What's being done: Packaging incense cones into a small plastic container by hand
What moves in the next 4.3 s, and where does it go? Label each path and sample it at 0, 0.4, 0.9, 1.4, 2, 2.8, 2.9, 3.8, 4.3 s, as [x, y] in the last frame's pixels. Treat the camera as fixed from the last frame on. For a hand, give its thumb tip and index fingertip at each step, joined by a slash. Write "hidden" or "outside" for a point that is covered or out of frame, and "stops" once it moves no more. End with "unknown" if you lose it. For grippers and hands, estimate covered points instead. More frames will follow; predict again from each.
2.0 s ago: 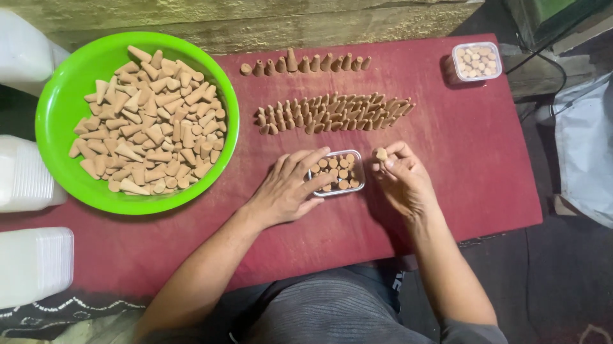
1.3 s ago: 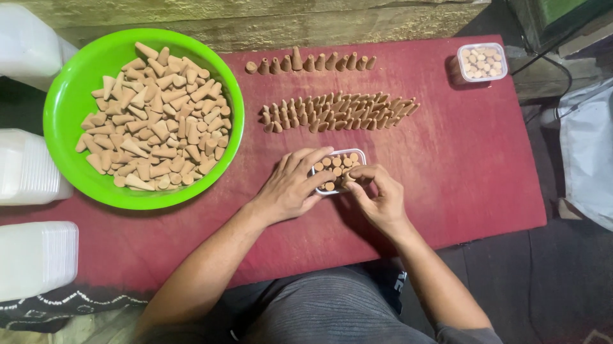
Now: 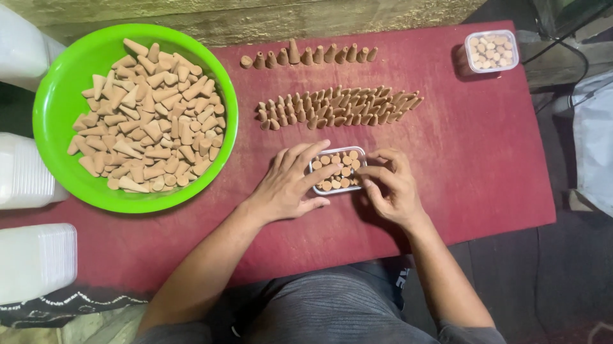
tan incense cone: hidden hidden hidden hidden hidden [415, 85] [411, 85] [427, 109] [350, 180]
left hand: [327, 203]/[338, 168] [332, 198]/[345, 173] [317, 190]/[324, 147] [301, 165]/[313, 151] [302, 164]/[313, 153] [304, 164]/[313, 151] [305, 164]/[314, 149] [320, 198]/[323, 150] [325, 200]/[339, 168]
right hand: [366, 180]/[359, 170] [362, 186]/[353, 171] [403, 141]/[399, 131] [388, 91]/[388, 85] [408, 86]/[400, 80] [423, 84]/[413, 74] [417, 89]/[406, 78] [425, 113]/[440, 103] [350, 180]/[353, 170]

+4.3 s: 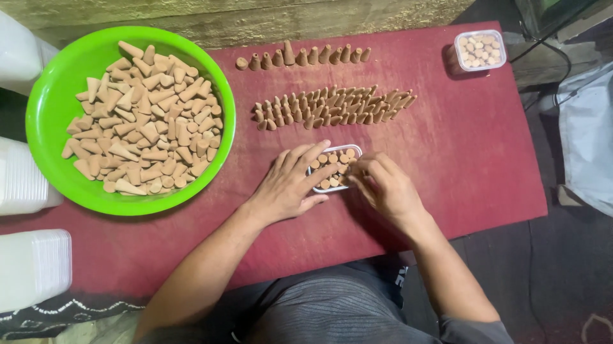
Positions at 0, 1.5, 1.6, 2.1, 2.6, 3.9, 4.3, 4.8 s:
tan incense cone: hidden hidden hidden hidden hidden [405, 75] [392, 139] [379, 150]
left hand: [325, 199]/[338, 166] [318, 191]/[332, 172] [318, 192]/[331, 171] [321, 192]/[335, 168] [321, 191]/[333, 168] [315, 183]/[318, 158] [328, 204]/[328, 156] [327, 198]/[335, 155]
right hand: [349, 178]/[352, 168] [356, 176]/[341, 174] [356, 178]/[341, 174] [357, 177]/[342, 174] [357, 178]/[344, 175] [422, 65]/[425, 75] [403, 129]/[402, 129] [377, 140]/[376, 133]

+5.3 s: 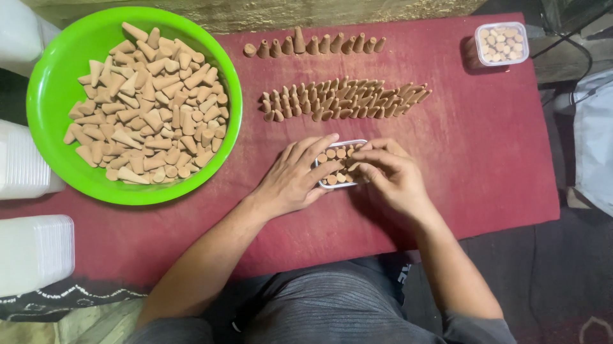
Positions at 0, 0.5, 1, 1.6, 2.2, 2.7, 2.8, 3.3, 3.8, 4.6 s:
small clear plastic container of incense cones: [343, 164] [344, 164] [345, 164] [345, 164] [344, 164] [346, 164] [346, 164] [342, 156] [332, 147] [336, 154]
left hand: [330, 189]/[341, 164] [332, 186]/[337, 169] [327, 186]/[335, 169] [329, 188]/[342, 170] [325, 188]/[339, 151] [327, 185]/[332, 157] [326, 186]/[336, 154] [321, 173]/[331, 142] [312, 154]/[312, 118] [317, 157]/[316, 126]
right hand: [360, 166]/[354, 153] [343, 177]/[342, 172] [339, 176]/[343, 174] [353, 188]/[354, 161] [342, 192]/[346, 152] [345, 189]/[347, 154] [345, 189]/[347, 154] [347, 173]/[367, 128] [337, 162]/[342, 131] [340, 160]/[344, 113]

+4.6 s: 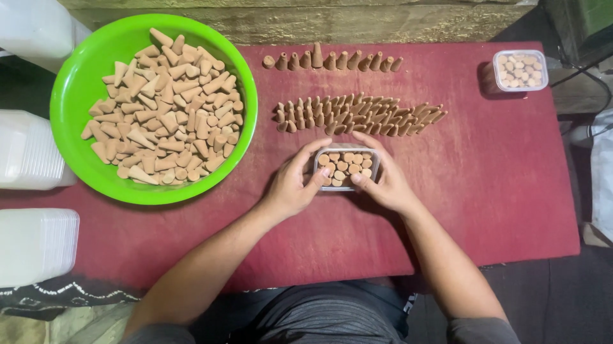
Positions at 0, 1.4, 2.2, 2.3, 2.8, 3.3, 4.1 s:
left hand: [327, 170]/[328, 139] [333, 177]/[337, 147] [329, 180]/[332, 149] [330, 190]/[333, 161] [330, 196]/[331, 163] [294, 155]/[295, 157] [295, 162]/[294, 159]
right hand: [350, 175]/[357, 129] [345, 184]/[355, 130] [348, 178]/[351, 153] [343, 183]/[341, 162] [345, 177]/[340, 167] [392, 133]/[390, 126] [398, 105]/[395, 97]

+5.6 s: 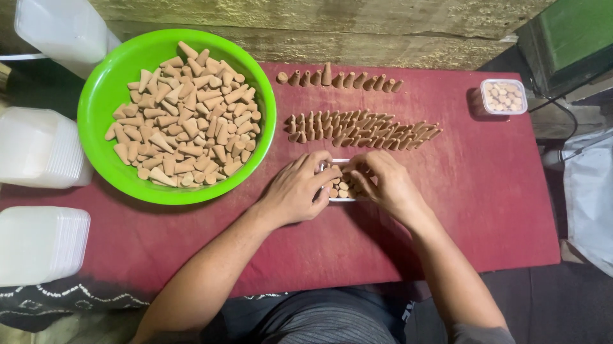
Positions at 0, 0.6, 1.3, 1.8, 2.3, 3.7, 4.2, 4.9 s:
left hand: [327, 190]/[338, 174] [329, 195]/[335, 162] [331, 194]/[335, 161] [332, 194]/[336, 162] [333, 205]/[346, 168] [342, 220]/[347, 166] [340, 211]/[343, 176] [324, 191]/[341, 172]
right hand: [349, 173]/[350, 165] [344, 174]/[345, 171] [340, 175]/[345, 174] [343, 177]/[344, 172] [358, 187]/[349, 171] [357, 217]/[355, 183] [352, 209]/[352, 175] [341, 188]/[344, 169]

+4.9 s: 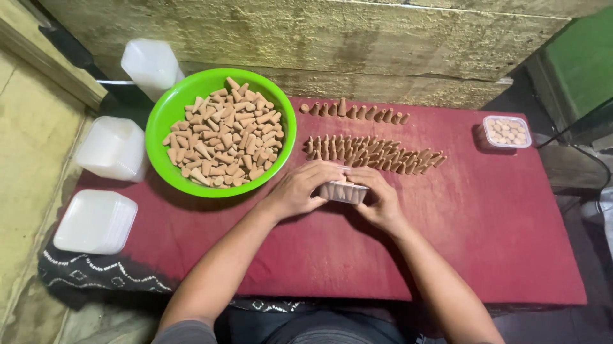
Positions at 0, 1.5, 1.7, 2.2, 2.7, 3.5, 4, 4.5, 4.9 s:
small clear plastic container of incense cones: [344, 187] [352, 172] [349, 174] [336, 174] [346, 185] [342, 189] [350, 191] stops
left hand: [330, 198]/[344, 178] [323, 176]/[334, 144] [321, 174]/[336, 151] [305, 165]/[325, 142] [342, 191]/[342, 154] [343, 183]/[340, 162] [341, 180]/[348, 162] [343, 184]/[347, 161] [340, 198]/[338, 151]
right hand: [345, 196]/[348, 178] [361, 183]/[362, 177] [358, 181]/[357, 177] [357, 181]/[347, 181] [353, 188]/[357, 156] [347, 189]/[346, 164] [346, 185]/[352, 162] [353, 182]/[356, 168] [361, 177]/[354, 168]

